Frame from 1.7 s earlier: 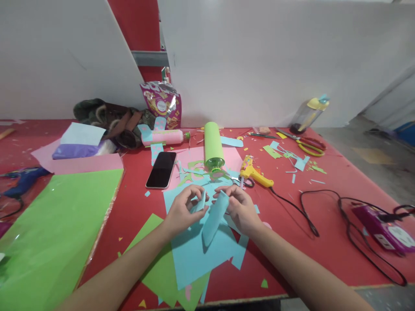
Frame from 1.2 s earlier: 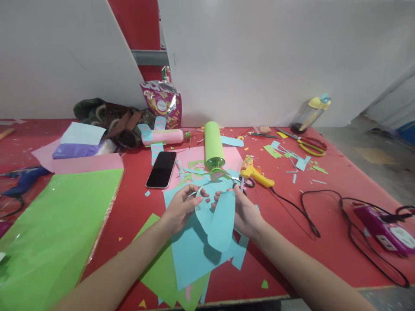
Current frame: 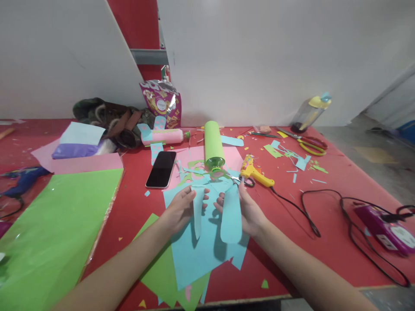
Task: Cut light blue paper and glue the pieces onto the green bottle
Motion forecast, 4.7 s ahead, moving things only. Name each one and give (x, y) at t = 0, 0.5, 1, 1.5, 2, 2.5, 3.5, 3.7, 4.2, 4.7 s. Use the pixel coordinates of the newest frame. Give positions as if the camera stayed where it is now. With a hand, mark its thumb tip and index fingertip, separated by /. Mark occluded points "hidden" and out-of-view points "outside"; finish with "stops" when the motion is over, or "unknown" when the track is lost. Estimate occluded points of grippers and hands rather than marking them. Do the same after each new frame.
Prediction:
light blue rounded paper strip: (198, 213) (200, 217) (200, 209) (204, 208) (210, 210) (211, 208) stops
light blue rounded paper strip: (231, 215) (228, 223) (225, 222) (225, 209) (219, 209) (217, 207) (214, 206) stops
left hand: (199, 190)/(203, 191) (201, 195)/(206, 194) (205, 201)/(200, 195) (209, 211)/(200, 202) (214, 220)/(205, 208) (214, 222)/(205, 210) (214, 222)/(208, 208) (214, 221)/(208, 208) (212, 216)/(209, 201) (211, 212)/(209, 197)
right hand: (238, 181)/(230, 195) (224, 198)/(229, 196) (228, 211)/(232, 200) (222, 209)/(227, 198) (219, 218)/(223, 205) (218, 222)/(220, 205) (217, 222)/(215, 203) (216, 221)/(215, 202) (214, 218)/(215, 202) (213, 215)/(215, 200)

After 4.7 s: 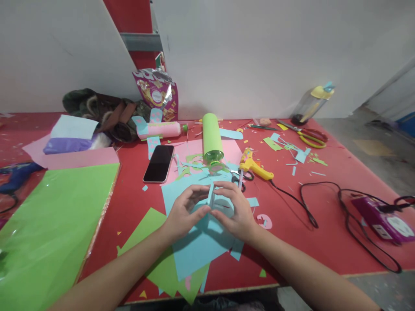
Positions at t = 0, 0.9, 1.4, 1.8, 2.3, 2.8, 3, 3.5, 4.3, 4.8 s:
light blue rounded paper strip: (210, 199) (198, 217) (200, 217) (200, 223) (198, 232) (197, 232) (197, 229) (204, 229) (204, 229) (206, 198)
light blue rounded paper strip: (211, 199) (199, 216) (201, 216) (200, 222) (199, 231) (197, 231) (198, 228) (207, 220) (209, 200) (214, 186)
left hand: (210, 206)/(208, 190) (202, 188)/(213, 196) (203, 192)/(213, 200) (205, 191)/(219, 211) (201, 192)/(226, 216) (201, 191)/(223, 215) (202, 190)/(221, 207) (203, 185)/(213, 213) (187, 214)/(198, 205) (196, 200)/(208, 208)
right hand: (212, 209)/(214, 194) (213, 210)/(209, 205) (212, 213)/(212, 204) (213, 219)/(210, 205) (213, 222)/(204, 214) (212, 227)/(203, 212) (213, 231)/(205, 212) (219, 203)/(212, 206) (216, 198)/(218, 203) (218, 201)/(217, 203)

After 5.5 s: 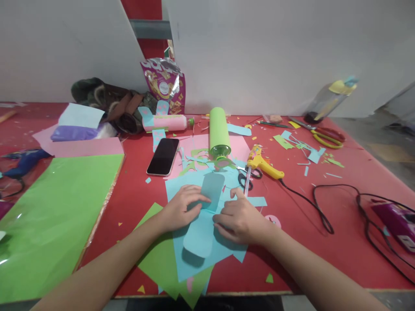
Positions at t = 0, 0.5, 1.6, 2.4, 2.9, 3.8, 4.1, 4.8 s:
light blue rounded paper strip: (200, 234) (201, 238) (194, 242) (201, 239) (202, 238) (201, 238) (201, 237) (201, 231)
light blue rounded paper strip: (212, 191) (211, 190) (213, 190) (212, 184) (211, 182) (212, 182) (212, 182) (226, 189)
left hand: (201, 203)/(210, 204) (198, 204)/(208, 209) (195, 204)/(205, 210) (205, 206)/(205, 206) (204, 205)/(204, 205) (201, 203)/(204, 204) (203, 202)/(204, 204) (205, 201)/(199, 191)
right hand: (217, 221)/(220, 223) (221, 220)/(217, 219) (220, 202)/(223, 202) (219, 199)/(221, 210) (216, 208)/(217, 208) (217, 206)/(216, 209) (217, 203)/(218, 203) (222, 194)/(221, 200)

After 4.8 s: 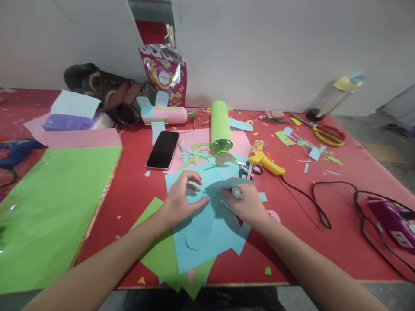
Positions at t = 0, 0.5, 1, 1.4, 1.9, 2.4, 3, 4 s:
light blue rounded paper strip: (202, 225) (243, 215) (222, 230) (213, 225) (213, 219) (216, 218) stops
light blue rounded paper strip: (228, 184) (245, 213) (222, 229) (213, 224) (215, 218) (218, 217) stops
left hand: (207, 196)/(200, 186) (201, 192)/(206, 195) (199, 196)/(204, 199) (199, 196)/(202, 198) (204, 204)/(209, 208) (206, 207)/(212, 211) (206, 207)/(211, 210) (209, 199)/(203, 203)
right hand: (224, 189)/(223, 194) (230, 193)/(224, 198) (229, 199)/(221, 206) (231, 198)/(219, 204) (220, 198)/(221, 200) (221, 198)/(224, 202) (218, 202)/(224, 203) (216, 202)/(220, 205)

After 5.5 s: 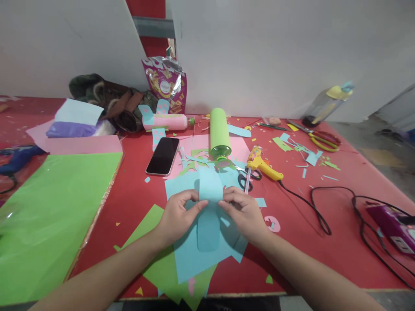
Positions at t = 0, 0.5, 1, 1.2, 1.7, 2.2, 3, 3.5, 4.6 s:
yellow hot glue gun: (259, 164) (259, 164) (259, 164) (259, 164) (259, 163) (282, 155) (247, 193) (239, 202) (232, 200)
left hand: (205, 199)/(198, 209) (207, 199)/(200, 206) (206, 195)/(200, 203) (206, 195)/(200, 202) (206, 197)/(199, 204) (205, 195)/(201, 196) (207, 196)/(202, 197) (207, 198)/(208, 199) (212, 204)/(207, 198)
right hand: (219, 201)/(223, 209) (226, 204)/(218, 206) (221, 216)/(207, 215) (223, 215)/(208, 214) (273, 179)/(268, 167) (271, 173)/(272, 174) (228, 210)/(219, 204) (223, 215)/(212, 204) (219, 216)/(211, 205)

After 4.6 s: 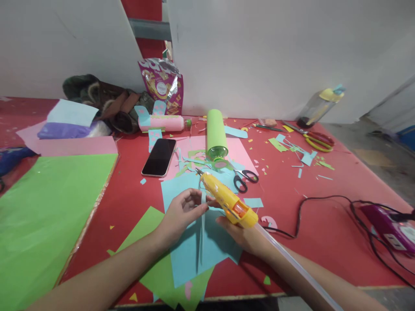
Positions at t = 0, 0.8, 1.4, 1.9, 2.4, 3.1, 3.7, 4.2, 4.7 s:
light blue rounded paper strip: (202, 229) (194, 211) (197, 209) (197, 208) (197, 208) (195, 205) (195, 204) (195, 204) (199, 208)
light blue rounded paper strip: (202, 228) (195, 211) (198, 209) (198, 207) (198, 207) (196, 204) (196, 203) (195, 203) (200, 207)
yellow hot glue gun: (229, 200) (237, 201) (236, 202) (235, 202) (236, 201) (239, 199) (241, 196) (254, 172) (251, 166)
left hand: (208, 205)/(203, 198) (193, 192)/(186, 179) (195, 196)/(189, 180) (196, 197)/(189, 180) (195, 196)/(189, 180) (194, 194)/(186, 179) (193, 194)/(185, 178) (194, 195)/(186, 179) (199, 201)/(191, 183)
right hand: (216, 217)/(207, 206) (230, 216)/(233, 213) (230, 216)/(233, 213) (229, 215)/(233, 211) (229, 212)/(235, 211) (231, 210)/(236, 207) (233, 206)/(240, 207) (255, 182)/(260, 170) (242, 188)/(242, 184)

